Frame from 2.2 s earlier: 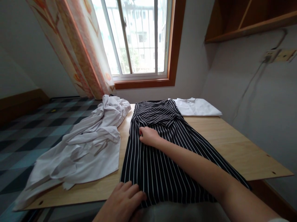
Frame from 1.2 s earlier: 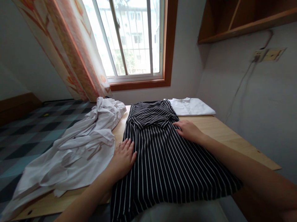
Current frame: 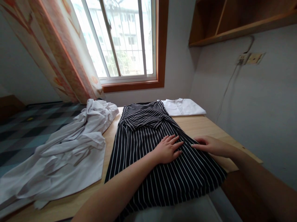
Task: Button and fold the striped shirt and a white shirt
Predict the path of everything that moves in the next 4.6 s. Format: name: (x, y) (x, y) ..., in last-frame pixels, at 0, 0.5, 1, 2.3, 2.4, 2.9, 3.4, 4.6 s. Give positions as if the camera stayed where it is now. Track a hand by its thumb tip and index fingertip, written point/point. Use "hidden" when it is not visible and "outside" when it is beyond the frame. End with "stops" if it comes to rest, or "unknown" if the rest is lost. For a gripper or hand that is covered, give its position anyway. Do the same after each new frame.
black shirt with white stripes: (151, 148) (148, 146) (148, 146) (150, 156) (151, 154) (153, 154) (153, 155) (148, 145)
left hand: (182, 153)/(184, 143) (173, 144)/(179, 135) (175, 145)/(179, 140) (170, 139)/(179, 135) (168, 133)/(177, 128) (167, 130)/(170, 126) (174, 130)/(171, 125) (175, 150)/(176, 140)
right hand: (190, 147)/(194, 150) (176, 171)/(174, 170) (185, 153)/(194, 158) (200, 206)/(204, 205) (204, 211)/(206, 207) (177, 147)/(174, 139) (182, 164)/(175, 152) (175, 128)/(172, 128)

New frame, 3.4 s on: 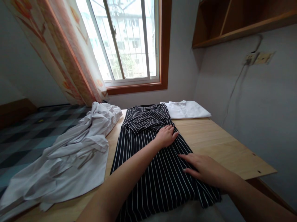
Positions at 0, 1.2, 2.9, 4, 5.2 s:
black shirt with white stripes: (155, 158) (151, 149) (152, 147) (151, 150) (154, 144)
left hand: (177, 133)/(174, 128) (178, 154)/(179, 144) unknown
right hand: (186, 170)/(179, 157) (179, 131)/(175, 131) (159, 103)/(161, 100) (181, 149)/(177, 147) (170, 132)/(173, 133)

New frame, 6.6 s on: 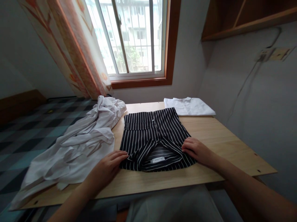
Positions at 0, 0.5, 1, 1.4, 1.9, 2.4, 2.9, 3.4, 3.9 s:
black shirt with white stripes: (155, 138) (156, 140) (157, 144) (155, 145) (155, 145) (155, 145) (155, 145) (153, 144) (157, 144)
left hand: (118, 161)/(129, 156) (121, 163)/(127, 162) (120, 166)/(124, 168) (140, 122)/(142, 119) (145, 123)/(142, 118) (142, 122)/(137, 117) (138, 122)/(132, 118) (132, 122)/(128, 121) (133, 142)/(123, 146)
right hand: (183, 149)/(183, 152) (187, 151)/(188, 154) (189, 158)/(190, 162) (164, 122)/(161, 122) (156, 120)/(156, 116) (159, 118)/(161, 114) (162, 117)/(166, 112) (166, 114)/(169, 108) (169, 113)/(172, 112)

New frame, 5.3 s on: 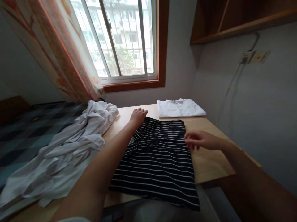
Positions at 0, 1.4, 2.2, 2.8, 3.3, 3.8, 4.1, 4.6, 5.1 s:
black shirt with white stripes: (157, 159) (154, 166) (156, 169) stops
left hand: (144, 116)/(146, 114) (117, 162)/(119, 164) (122, 144)/(119, 145) (121, 141)/(119, 143) (120, 140)/(118, 138) (106, 175)/(101, 190) (113, 172)/(109, 185) (116, 169)/(114, 176) (123, 183)/(119, 190)
right hand: (186, 143)/(186, 143) (182, 140)/(182, 140) (166, 125)/(166, 124) (159, 127)/(159, 127) (157, 125)/(158, 123) (178, 131)/(182, 136) (179, 136)/(185, 143) (176, 141)/(175, 143) (174, 138)/(170, 138)

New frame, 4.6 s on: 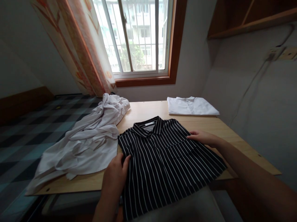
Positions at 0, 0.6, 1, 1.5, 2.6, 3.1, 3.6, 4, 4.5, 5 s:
black shirt with white stripes: (164, 162) (164, 161) (165, 161) (168, 163) (192, 164) (202, 83) (190, 107) stops
left hand: (128, 156)/(126, 162) (135, 168)/(130, 174) (137, 171)/(136, 165) (145, 186)/(143, 182) unknown
right hand: (185, 137)/(184, 139) (184, 134)/(179, 133) (187, 134)/(181, 130) (187, 132)/(185, 134) (207, 125)/(198, 124) unknown

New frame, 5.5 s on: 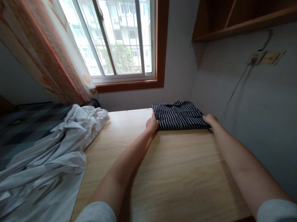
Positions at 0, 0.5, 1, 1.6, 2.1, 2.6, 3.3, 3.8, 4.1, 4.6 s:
crumpled white shirt: (53, 162) (53, 162) (53, 162) (53, 162) (53, 162) (51, 167) (49, 171) (71, 168) (78, 165) (80, 165)
left hand: (158, 120)/(154, 113) (160, 122)/(158, 116) (165, 124)/(163, 120) (139, 142)/(140, 135) (98, 140)/(96, 131) (75, 142)/(74, 133) (93, 139)/(98, 125) (130, 148)/(137, 135) (145, 153)/(145, 138) (142, 149)/(145, 136)
right hand: (201, 116)/(203, 119) (202, 113)/(202, 110) (178, 120)/(179, 116) (154, 143)/(150, 137) (151, 149)/(149, 143) (151, 150)/(149, 144) (152, 150)/(149, 144) (151, 150)/(149, 143) (151, 148)/(148, 150) (145, 151)/(146, 153)

